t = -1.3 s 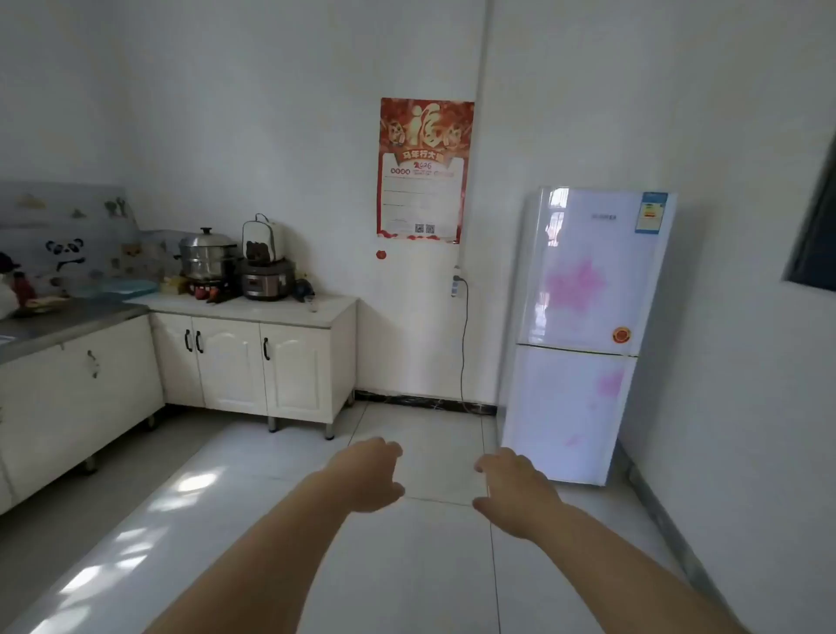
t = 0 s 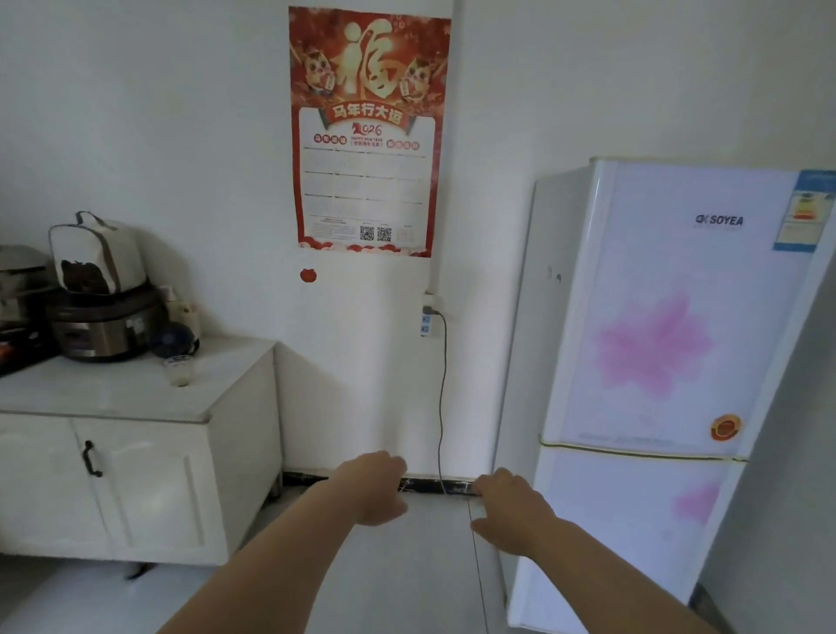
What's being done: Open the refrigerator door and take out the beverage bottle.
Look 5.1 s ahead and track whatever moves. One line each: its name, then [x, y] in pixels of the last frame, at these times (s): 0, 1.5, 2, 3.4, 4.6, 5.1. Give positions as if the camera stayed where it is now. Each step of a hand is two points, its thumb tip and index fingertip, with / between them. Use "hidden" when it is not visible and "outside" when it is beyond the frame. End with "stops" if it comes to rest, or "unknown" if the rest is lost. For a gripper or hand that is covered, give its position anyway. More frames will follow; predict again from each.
white upper refrigerator door: [686, 314] [686, 314] [683, 311] [739, 346] outside outside
left hand: [405, 497]/[401, 467] [544, 284]/[550, 266] [573, 242]/[582, 226] [589, 275]/[601, 252] [712, 385]/[727, 363] [703, 433]/[729, 417]
right hand: [470, 515]/[475, 488] [559, 286]/[556, 269] [574, 243]/[579, 220] [648, 285]/[661, 249] [706, 386]/[703, 360] [715, 419]/[765, 422]

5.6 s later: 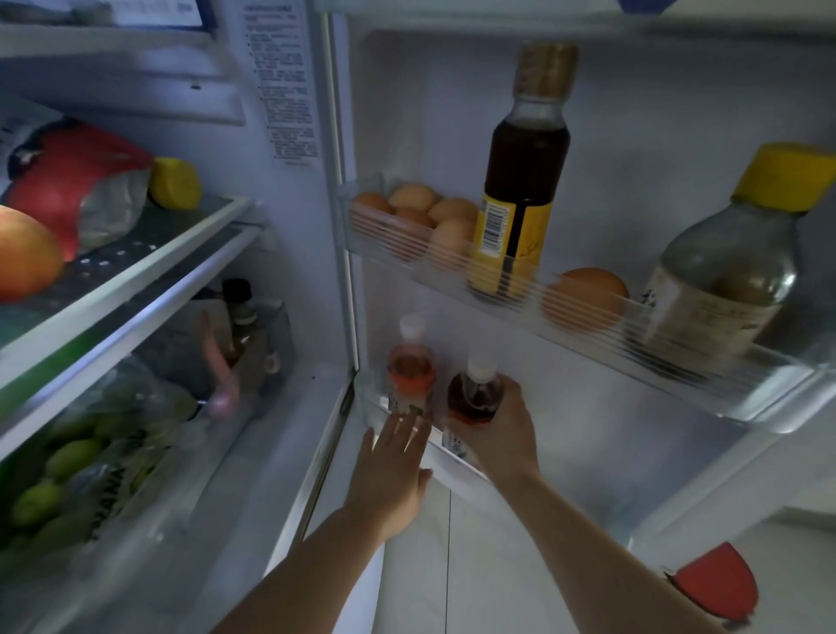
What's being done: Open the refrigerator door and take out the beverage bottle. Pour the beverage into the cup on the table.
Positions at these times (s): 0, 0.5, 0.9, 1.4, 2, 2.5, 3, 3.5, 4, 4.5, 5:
dark iced tea bottle: [470, 413] [477, 402] [461, 420] [415, 492] outside hidden hidden hidden hidden hidden hidden
white bottle cap: [482, 367] [477, 361] [473, 402] outside hidden hidden hidden hidden hidden hidden hidden
left hand: [429, 456]/[428, 407] [434, 458]/[427, 411] [420, 470]/[409, 429] outside unknown
right hand: [440, 415]/[479, 379] [444, 405]/[474, 377] [425, 475]/[474, 394] outside/[478, 623] unknown

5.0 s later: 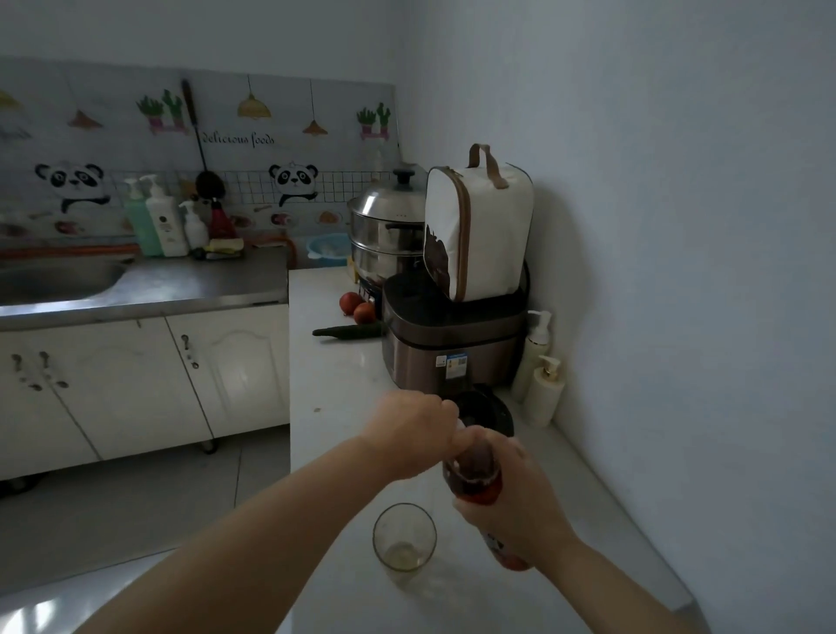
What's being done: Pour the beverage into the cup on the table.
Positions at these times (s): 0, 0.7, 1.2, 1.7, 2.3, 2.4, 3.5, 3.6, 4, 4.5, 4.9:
white bottle cap: [460, 430] [459, 433] [459, 436] [456, 432] [454, 430] [451, 431] [449, 437] [450, 434] [451, 436] [448, 435] [436, 415]
left hand: [476, 428]/[443, 429] [465, 427]/[457, 414] [442, 436]/[463, 418] [435, 441]/[472, 408] [459, 447]/[472, 395] [439, 440]/[471, 397] [436, 436]/[470, 409] [444, 430]/[456, 416] [434, 438]/[473, 408] [435, 437]/[469, 406] [446, 419]/[447, 387]

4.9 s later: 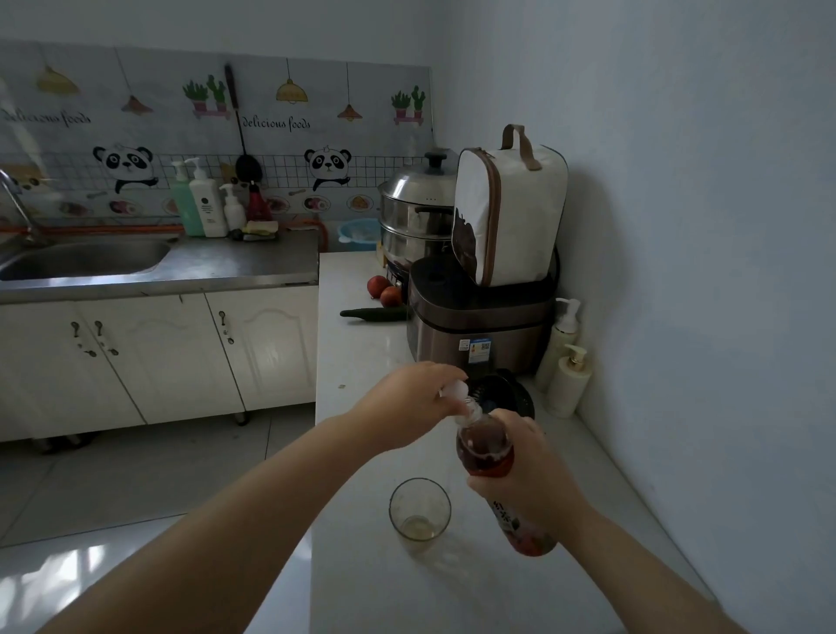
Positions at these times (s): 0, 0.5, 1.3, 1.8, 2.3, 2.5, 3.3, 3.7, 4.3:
dark iced tea bottle: [503, 484] [521, 511] [530, 509] [545, 510] [533, 511] [517, 518] [516, 505] [527, 514] [522, 533]
white bottle cap: [455, 391] [407, 436] [402, 457] [404, 456] [408, 457] [418, 456] [418, 443] [415, 446] [451, 446]
left hand: [464, 395]/[467, 365] [423, 446]/[417, 413] [417, 466]/[411, 433] [418, 464]/[413, 431] [422, 466]/[418, 433] [432, 466]/[428, 433] [431, 454]/[427, 419] [428, 457]/[424, 422] [459, 455]/[456, 430]
right hand: [465, 477]/[476, 431] [490, 517]/[487, 443] [498, 527]/[481, 463] [513, 528]/[488, 465] [506, 532]/[487, 466] [492, 529]/[479, 462] [487, 525]/[471, 460] [499, 533]/[477, 472] [484, 533]/[481, 455]

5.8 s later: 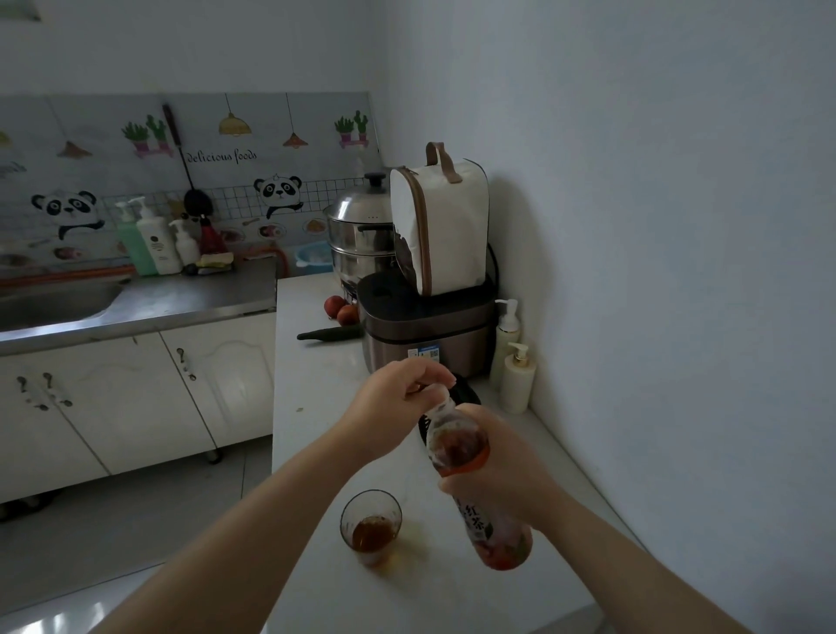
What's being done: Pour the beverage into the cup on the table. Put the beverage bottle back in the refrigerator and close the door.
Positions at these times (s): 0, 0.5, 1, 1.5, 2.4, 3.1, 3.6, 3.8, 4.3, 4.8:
dark iced tea bottle: [475, 486] [467, 478] [460, 475] [461, 474] [460, 472] [457, 476] [491, 470] [517, 481] [629, 609] hidden
white bottle cap: [438, 393] [429, 389] [420, 381] [419, 384] [419, 387] [418, 387] [467, 382] [498, 390] [658, 495] hidden
left hand: [441, 382]/[456, 375] [452, 370]/[428, 371] [416, 383]/[446, 359] [422, 367]/[428, 334] [424, 371]/[426, 364] [420, 377]/[429, 373] [424, 410]/[421, 374] [446, 428]/[441, 395] [533, 486]/[543, 449] outside
right hand: [436, 483]/[443, 415] [427, 472]/[436, 405] [422, 469]/[430, 401] [417, 469]/[428, 401] [416, 470]/[429, 397] [414, 473]/[425, 402] [453, 463]/[469, 398] [481, 473]/[498, 408] [583, 566]/[663, 517] unknown

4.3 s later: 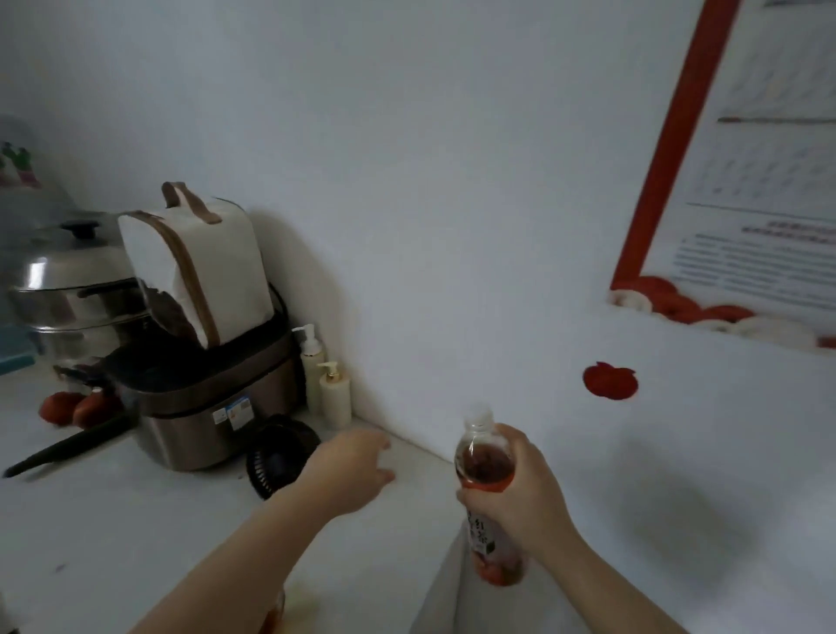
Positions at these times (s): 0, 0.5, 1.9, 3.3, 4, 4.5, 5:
dark iced tea bottle: [489, 503] outside hidden hidden hidden hidden hidden
white bottle cap: [478, 416] outside hidden hidden hidden hidden hidden
left hand: [398, 465]/[391, 434] outside/[711, 583] unknown
right hand: [455, 496]/[484, 430] outside unknown

